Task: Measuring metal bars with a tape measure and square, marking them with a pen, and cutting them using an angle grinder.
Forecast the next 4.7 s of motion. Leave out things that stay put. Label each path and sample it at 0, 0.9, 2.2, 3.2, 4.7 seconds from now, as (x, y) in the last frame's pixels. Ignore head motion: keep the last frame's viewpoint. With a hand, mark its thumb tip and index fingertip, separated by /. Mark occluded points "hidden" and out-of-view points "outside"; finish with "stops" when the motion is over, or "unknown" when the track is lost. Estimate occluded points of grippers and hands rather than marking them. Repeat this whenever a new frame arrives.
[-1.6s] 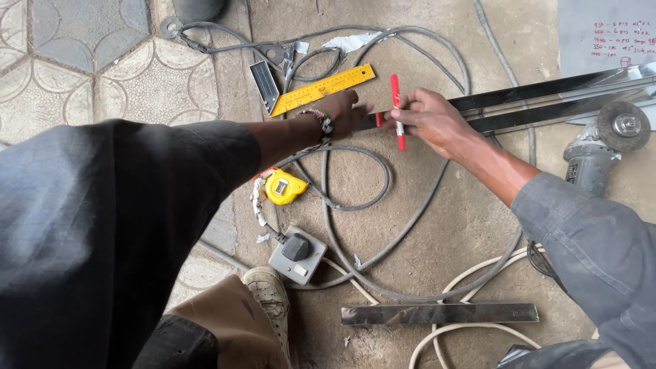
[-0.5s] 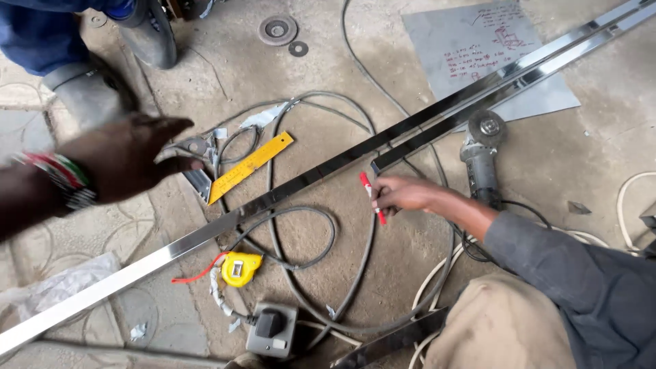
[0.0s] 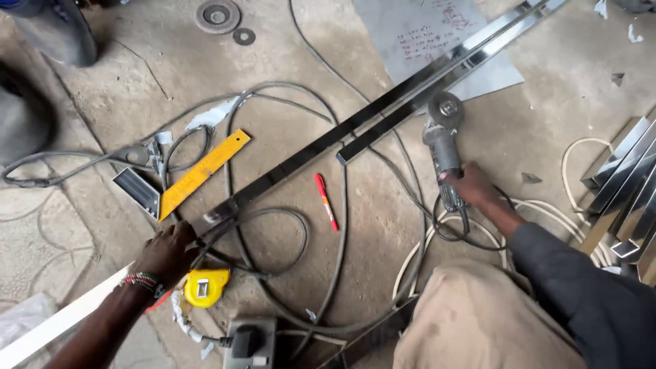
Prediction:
grey angle grinder: (445, 149) (388, 99) (339, 161) (341, 187) (332, 179)
long shiny square metal bar: (256, 190) (226, 204) (226, 204) (213, 219) (223, 215)
left hand: (201, 249)/(189, 238) (368, 214)/(375, 191) (370, 250)/(360, 254) (203, 227)/(199, 217) (221, 228)/(218, 209)
right hand: (442, 174)/(458, 174) (373, 107)/(357, 107) (323, 182)/(327, 176) (353, 223)/(329, 165) (346, 217)/(329, 158)

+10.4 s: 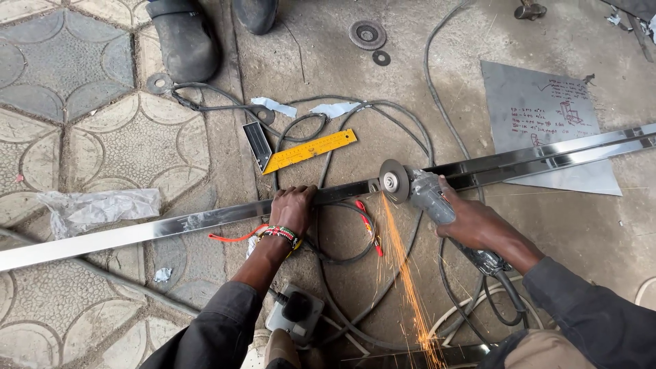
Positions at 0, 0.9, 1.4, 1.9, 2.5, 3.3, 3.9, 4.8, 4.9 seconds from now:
right hand: (435, 236)/(439, 180) (433, 240)/(439, 182) (440, 251)/(440, 192) (433, 235)/(435, 177) (433, 237)/(435, 181) (432, 234)/(440, 175) (440, 236)/(450, 181) (440, 247)/(439, 190) (438, 247)/(437, 189)

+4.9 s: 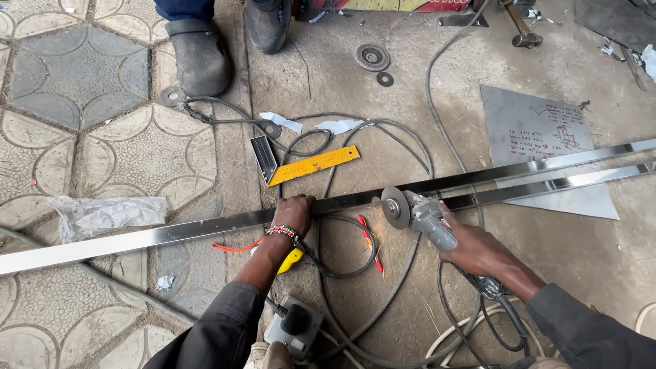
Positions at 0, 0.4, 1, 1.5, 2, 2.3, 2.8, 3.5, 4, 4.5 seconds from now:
grey angle grinder: (434, 223) (429, 213) (424, 202) (427, 212) (427, 217) (428, 217) (424, 207) (422, 206) (425, 212) (430, 209)
right hand: (438, 263)/(438, 206) (433, 253)/(436, 195) (425, 239)/(432, 185) (431, 249)/(436, 194) (434, 257)/(436, 202) (433, 253)/(436, 200) (425, 243)/(432, 188) (426, 242)/(433, 188) (428, 248)/(433, 196) (427, 243)/(436, 191)

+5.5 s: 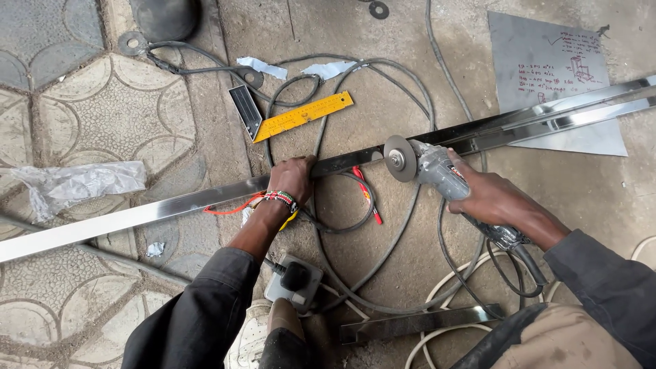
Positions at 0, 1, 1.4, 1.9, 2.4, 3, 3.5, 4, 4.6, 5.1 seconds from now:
grey angle grinder: (443, 175) (435, 164) (434, 160) (436, 164) (437, 169) (436, 171) (433, 162) (429, 156) (456, 161) (465, 172)
long shiny square metal bar: (320, 168) (319, 168) (319, 167) (318, 168) (319, 167) (318, 168) (317, 167) (318, 168) (291, 171) (267, 186)
left hand: (307, 181)/(312, 170) (304, 181)/(310, 170) (304, 180)/(311, 172) (305, 178)/(314, 170) (308, 179)/(312, 172) (306, 179)/(312, 172) (307, 180)/(312, 172) (307, 182)/(312, 172) (308, 173)/(318, 153) (510, 260)/(475, 192)
right hand: (448, 211)/(449, 157) (438, 200)/(444, 146) (434, 197)/(443, 141) (438, 204)/(443, 144) (443, 205)/(446, 147) (441, 209)/(443, 148) (439, 199)/(445, 141) (424, 195)/(432, 129) (452, 184)/(478, 146) (452, 168)/(444, 188)

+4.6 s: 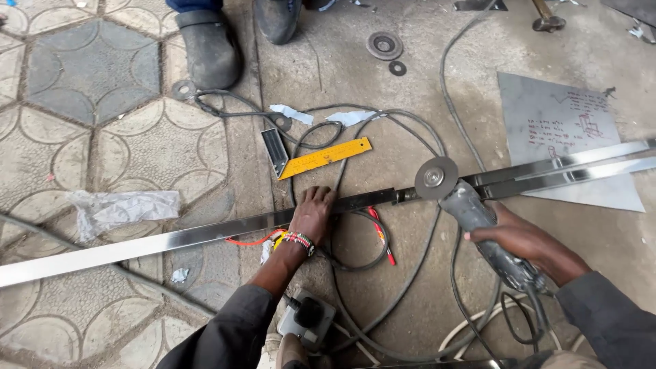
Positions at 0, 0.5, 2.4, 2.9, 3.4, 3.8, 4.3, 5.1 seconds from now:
grey angle grinder: (467, 211) (472, 222) hidden (522, 278) (574, 250) stops
long shiny square metal bar: (313, 210) (293, 223) (211, 236) (237, 223) (272, 222) (281, 209) (268, 214) (326, 191)
shorter shiny square metal bar piece: (533, 169) (533, 169) (533, 169) (533, 169) (556, 174) (562, 159) (557, 153) (629, 147)
left hand: (326, 212)/(336, 193) (521, 310)/(486, 242) (324, 230)/(313, 211) (308, 220)/(309, 209) (317, 221)/(315, 203) (266, 225)/(263, 211) (273, 225)/(268, 210) (294, 211)/(292, 189)
right hand: (464, 232)/(488, 197) (464, 217)/(456, 235) unknown

